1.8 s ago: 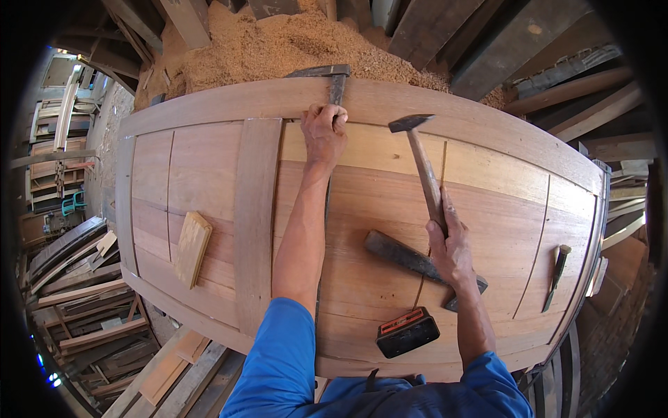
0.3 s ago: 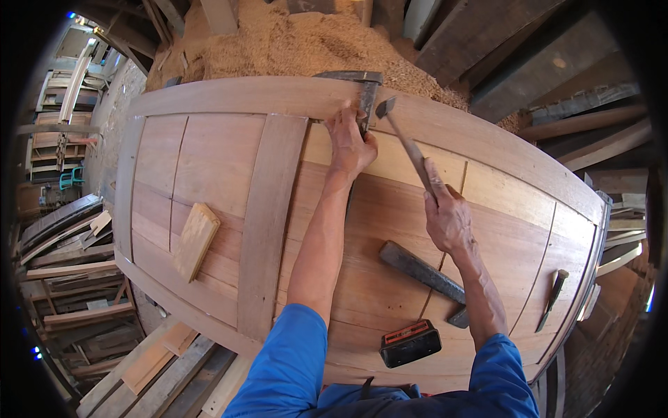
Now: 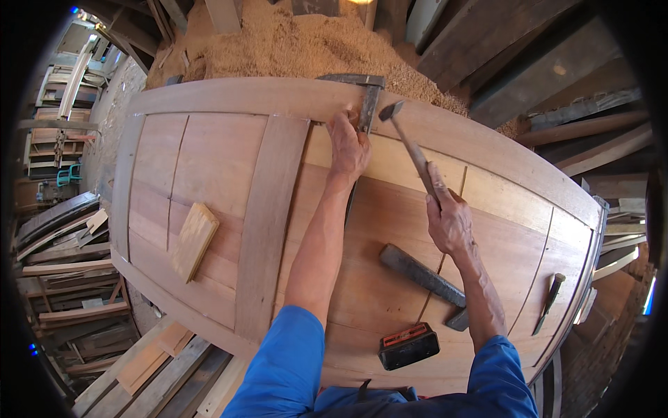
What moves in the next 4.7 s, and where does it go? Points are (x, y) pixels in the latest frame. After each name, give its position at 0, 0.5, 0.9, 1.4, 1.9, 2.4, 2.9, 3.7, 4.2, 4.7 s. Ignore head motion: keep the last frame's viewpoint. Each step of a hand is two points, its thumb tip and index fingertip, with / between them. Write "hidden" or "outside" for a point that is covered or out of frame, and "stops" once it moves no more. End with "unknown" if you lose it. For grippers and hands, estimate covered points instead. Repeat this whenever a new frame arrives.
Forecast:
small wooden-handled hammer: (415, 154) (410, 157) (408, 158) (408, 158) (443, 173) (496, 295) (473, 338) (459, 361) stops
left hand: (355, 133)/(353, 110) (354, 132)/(355, 109) (353, 131)/(352, 110) (353, 128)/(352, 106) (353, 126)/(346, 104) (278, 284)/(241, 268) (281, 275)/(254, 259) (276, 279)/(247, 262) (277, 280)/(249, 263) (279, 293)/(255, 269)
right hand: (431, 199)/(437, 163) (433, 200)/(441, 166) (429, 200)/(431, 165) (430, 199)/(431, 166) (447, 225)/(457, 192) (480, 330)/(492, 320) (451, 360)/(462, 354) (461, 350)/(475, 344) (426, 340)/(431, 330) (420, 322)/(428, 318)

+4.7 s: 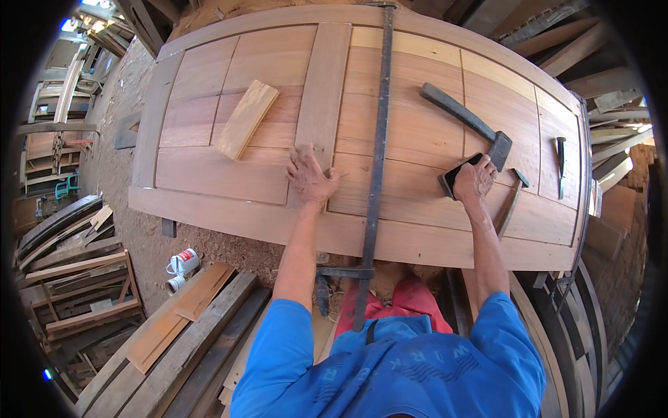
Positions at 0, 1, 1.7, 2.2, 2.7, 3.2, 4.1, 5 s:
small wooden-handled hammer: (510, 205) (510, 205) (510, 205) (508, 209) (506, 208) (344, 162) (447, 117) (384, 76)
left hand: (329, 170)/(306, 143) (330, 167)/(310, 145) (423, 246)/(434, 241) (366, 195)/(371, 189) (313, 141)/(311, 138) (313, 136)/(312, 133) (343, 53)/(342, 53) (347, 53)/(345, 53)
right hand: (464, 176)/(468, 174) (484, 184)/(482, 190) (431, 246)/(431, 247) (496, 234)/(505, 239) (469, 226)/(465, 229) (351, 195)/(363, 185) (418, 153)/(435, 141) (378, 106)/(394, 95)

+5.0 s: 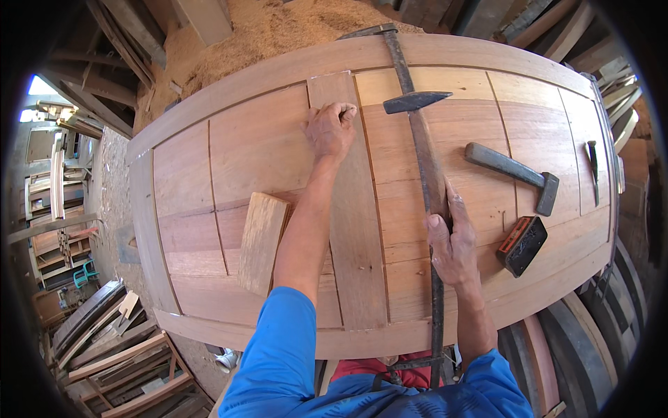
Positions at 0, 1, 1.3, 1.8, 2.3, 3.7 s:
small wooden-handled hammer: (429, 162) (381, 132) (380, 129) (393, 109) (376, 131) (373, 142)
left hand: (352, 111)/(349, 112) (354, 113)/(350, 113) (355, 113)/(351, 112) (370, 167)/(339, 142) (371, 164)/(345, 140) (370, 165)/(345, 140)
right hand: (433, 215)/(444, 183) (411, 171)/(403, 134) (412, 172)/(402, 134) (409, 164)/(411, 120) (409, 174)/(402, 135) (402, 182)/(398, 141)

